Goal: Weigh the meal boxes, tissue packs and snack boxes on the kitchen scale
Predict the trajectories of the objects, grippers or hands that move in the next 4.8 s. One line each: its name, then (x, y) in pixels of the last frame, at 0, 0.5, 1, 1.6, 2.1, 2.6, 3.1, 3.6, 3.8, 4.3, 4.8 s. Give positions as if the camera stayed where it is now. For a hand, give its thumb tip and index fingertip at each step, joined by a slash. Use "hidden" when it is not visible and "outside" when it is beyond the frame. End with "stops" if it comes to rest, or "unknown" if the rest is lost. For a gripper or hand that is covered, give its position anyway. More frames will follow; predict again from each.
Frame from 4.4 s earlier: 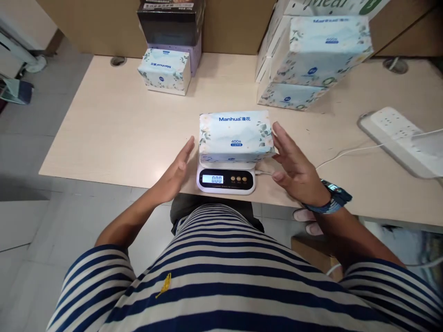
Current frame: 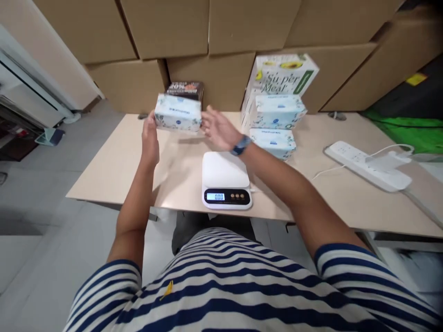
blue floral Manhua tissue pack: (178, 113) (233, 157) (236, 155) (236, 155) (236, 155) (236, 155) (236, 155) (256, 130) (257, 128) (275, 118) (275, 122)
left hand: (153, 119)/(161, 114) (180, 168)/(208, 159) (161, 177)/(169, 161) (158, 178)/(173, 162) (157, 178)/(174, 162) (157, 177)/(174, 162) (195, 167)/(200, 157) (201, 150)/(222, 113) (202, 158)/(218, 118) (225, 156)/(238, 109) (258, 137)/(250, 118)
right hand: (206, 99)/(190, 115) (272, 172)/(257, 155) (290, 162)/(282, 147) (286, 161)/(278, 147) (287, 161)/(279, 147) (283, 163)/(277, 148) (269, 171)/(276, 146) unknown

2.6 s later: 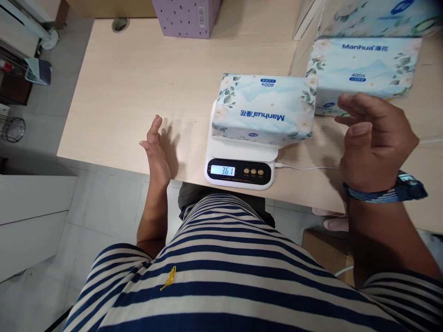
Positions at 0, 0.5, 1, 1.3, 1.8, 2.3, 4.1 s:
blue floral Manhua tissue pack: (264, 109) (264, 109) hidden hidden hidden (395, 16) outside
left hand: (132, 147)/(162, 116) (186, 136)/(200, 110) unknown
right hand: (351, 132)/(354, 95) (316, 145)/(362, 92) unknown

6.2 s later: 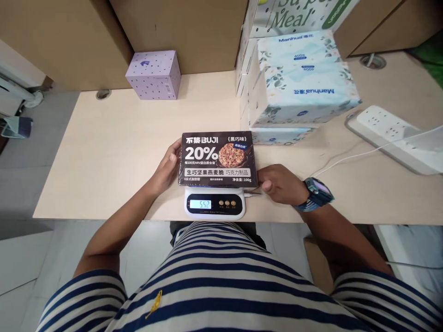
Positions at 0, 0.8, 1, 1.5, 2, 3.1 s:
dark brown BUJI snack box: (217, 160) (218, 159) (218, 159) (218, 159) (242, 159) (270, 167)
left hand: (171, 154)/(190, 140) (169, 143)/(181, 140) (162, 143)/(178, 146) (163, 143)/(177, 150) (199, 156)/(199, 128) (194, 157)/(188, 144)
right hand: (265, 186)/(261, 190) (284, 150)/(265, 186) (283, 149)/(265, 185) (271, 151)/(255, 177) (280, 152)/(263, 146) (336, 146)/(339, 143)

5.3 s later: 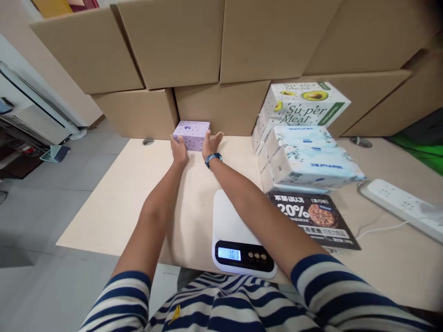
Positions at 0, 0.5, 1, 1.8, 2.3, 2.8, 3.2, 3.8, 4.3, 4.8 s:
purple dotted box: (192, 135) (212, 155) (257, 202) (252, 211) (254, 210) (254, 210) (254, 210) (254, 210) (264, 209) (395, 172)

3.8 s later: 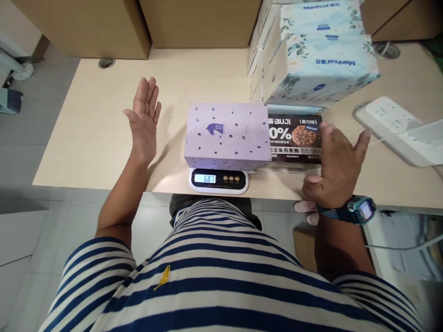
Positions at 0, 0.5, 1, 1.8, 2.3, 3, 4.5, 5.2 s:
purple dotted box: (228, 136) (238, 132) (423, 21) (312, 122) (315, 120) (313, 123) (319, 120) (308, 123)
left hand: (119, 112)/(152, 76) (206, 182)/(191, 103) (279, 140)/(268, 48) (207, 120)/(193, 71) (142, 92)/(119, 73) (146, 93)/(125, 72) (153, 95)/(134, 73) (149, 87)/(135, 56)
right hand: (307, 184)/(323, 127) (252, 176)/(273, 112) (325, 141)/outside (292, 164)/(310, 147) (289, 164)/(316, 147) (304, 160)/(310, 148) (306, 159)/(310, 149) (390, 162)/(403, 130)

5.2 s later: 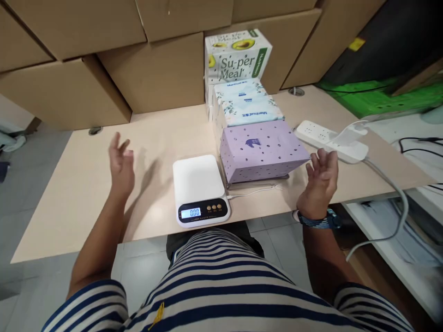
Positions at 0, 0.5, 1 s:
purple dotted box: (264, 151) (229, 145) (203, 169)
left hand: (135, 153)/(123, 132) (190, 222)/(175, 147) (149, 204)/(161, 167)
right hand: (325, 173)/(327, 147) (280, 217)/(276, 151) (227, 207)/(229, 163)

